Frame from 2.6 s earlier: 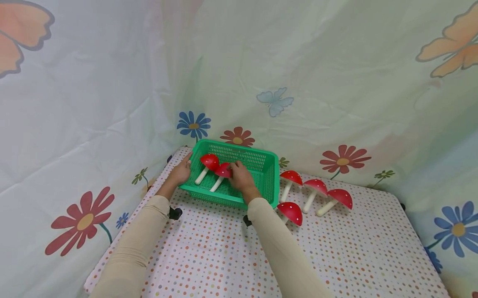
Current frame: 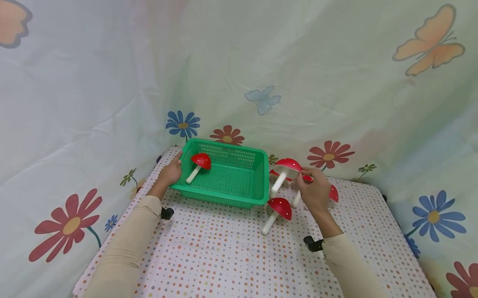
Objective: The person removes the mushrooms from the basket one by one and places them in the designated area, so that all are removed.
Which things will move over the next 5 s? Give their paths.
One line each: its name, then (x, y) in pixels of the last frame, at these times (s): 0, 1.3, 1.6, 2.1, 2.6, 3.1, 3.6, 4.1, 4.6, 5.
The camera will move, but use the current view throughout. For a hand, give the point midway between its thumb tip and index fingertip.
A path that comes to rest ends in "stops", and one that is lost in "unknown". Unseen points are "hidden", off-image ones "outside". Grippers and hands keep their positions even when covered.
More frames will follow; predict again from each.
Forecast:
red toy mushroom with white stem: (285, 171) (305, 215) (302, 216) (301, 222) (302, 223) (305, 226) stops
right hand: (311, 172) (329, 218) (327, 222) (326, 233) (316, 230) (248, 192) (214, 160) (218, 160) (216, 166) (217, 165)

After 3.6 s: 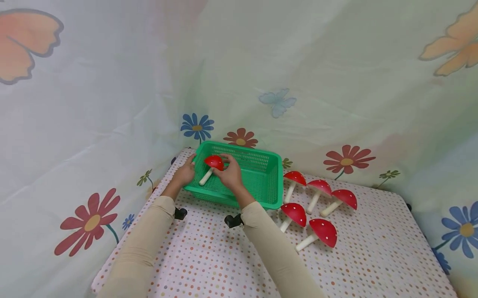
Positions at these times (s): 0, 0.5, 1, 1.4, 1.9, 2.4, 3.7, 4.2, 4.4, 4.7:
red toy mushroom with white stem: (213, 166) (212, 166) (212, 167) (212, 167) (215, 165) (212, 169) (212, 170) (229, 163) (243, 160) (267, 159)
right hand: (227, 162) (231, 162) (229, 168) (230, 168) (233, 165) (228, 167) (224, 163) (245, 156) (260, 154) (289, 156)

